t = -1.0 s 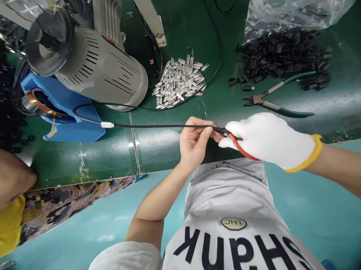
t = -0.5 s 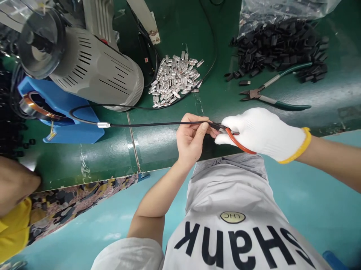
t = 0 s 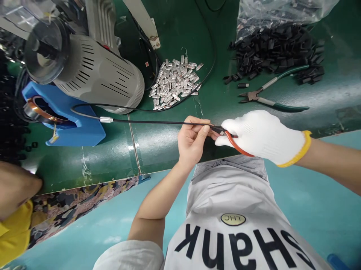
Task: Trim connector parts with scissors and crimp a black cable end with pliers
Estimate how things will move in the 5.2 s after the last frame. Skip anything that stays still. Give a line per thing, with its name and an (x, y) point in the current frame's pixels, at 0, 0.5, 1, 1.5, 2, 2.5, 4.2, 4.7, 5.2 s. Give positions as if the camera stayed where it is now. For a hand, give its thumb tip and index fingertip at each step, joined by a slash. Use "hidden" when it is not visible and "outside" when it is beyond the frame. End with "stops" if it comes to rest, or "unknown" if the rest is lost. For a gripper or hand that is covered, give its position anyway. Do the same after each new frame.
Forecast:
black cable with metal sleeve: (141, 121) (139, 124) (141, 132) (145, 138) (146, 135) (146, 131) (139, 125) (142, 116) (130, 113)
red-handled scissors: (229, 136) (237, 130) (234, 134) (232, 135) (231, 135) (232, 136) (313, 78) outside hidden
right hand: (221, 142)/(238, 134) (224, 137)/(243, 132) (229, 136)/(241, 131) (234, 130)/(244, 132) (233, 130)/(242, 130) (231, 132)/(240, 131) (291, 97)/(301, 59) (357, 75)/(347, 69) unknown

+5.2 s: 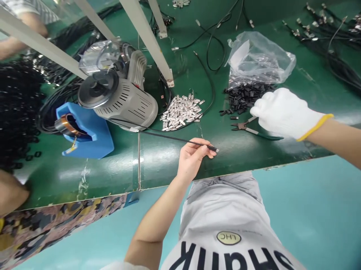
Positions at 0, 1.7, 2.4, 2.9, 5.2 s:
black cable with metal sleeve: (153, 134) (153, 128) (159, 120) (159, 123) (165, 123)
green-handled pliers: (248, 127) (242, 131) (233, 152) (234, 152) hidden

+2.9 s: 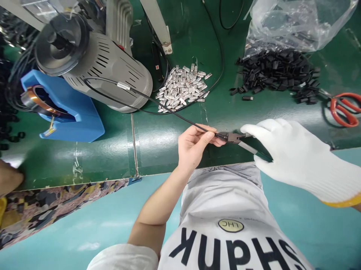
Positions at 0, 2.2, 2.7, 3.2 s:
black cable with metal sleeve: (151, 99) (160, 100) (159, 102) (158, 103)

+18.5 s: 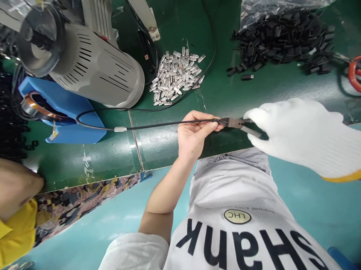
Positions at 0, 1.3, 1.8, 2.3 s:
left hand: (221, 122)/(210, 121) (224, 129)/(214, 123) (225, 130)/(214, 123) (228, 129)/(215, 124)

